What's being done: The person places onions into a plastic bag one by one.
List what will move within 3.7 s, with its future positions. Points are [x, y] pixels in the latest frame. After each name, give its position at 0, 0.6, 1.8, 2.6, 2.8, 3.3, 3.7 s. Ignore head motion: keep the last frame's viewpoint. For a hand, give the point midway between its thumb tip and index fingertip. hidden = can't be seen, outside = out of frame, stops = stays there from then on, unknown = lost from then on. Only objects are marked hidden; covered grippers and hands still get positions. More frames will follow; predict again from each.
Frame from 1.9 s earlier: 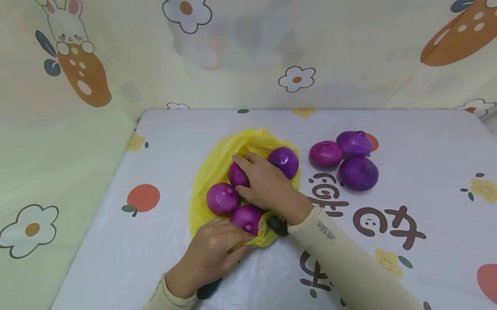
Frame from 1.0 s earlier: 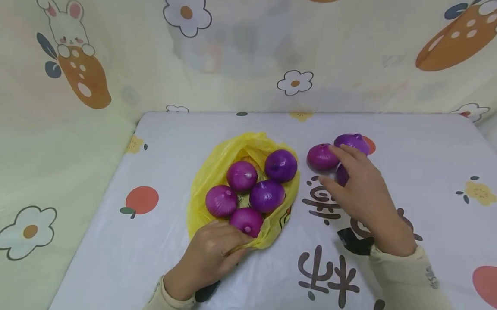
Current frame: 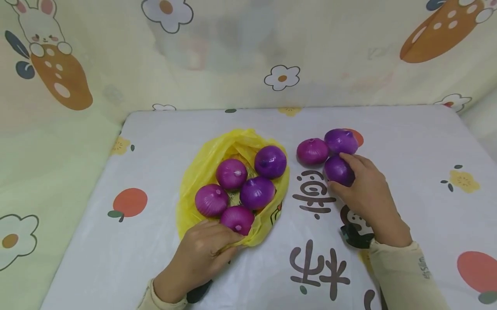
dark purple onion: [339, 171] [340, 168] [280, 153] [240, 152] [238, 152] [239, 151] [240, 155]
right hand: [341, 169] [340, 167] [284, 153] [245, 153] [245, 150] [247, 151] [249, 154]

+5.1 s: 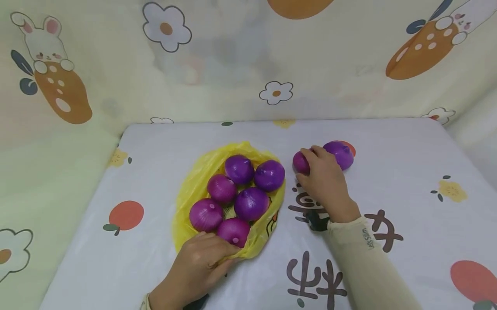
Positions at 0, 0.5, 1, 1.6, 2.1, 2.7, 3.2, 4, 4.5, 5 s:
magenta onion: [303, 162] [303, 162] [304, 159] [261, 169] [244, 176] [246, 179] stops
violet onion: [339, 155] [339, 155] [339, 155] [339, 155] [339, 155] [339, 155] [339, 155] [334, 153] [333, 157] [315, 154]
right hand: [308, 162] [309, 163] [307, 160] [265, 171] [249, 178] [263, 171] [324, 146] [336, 152] [332, 155] [315, 155]

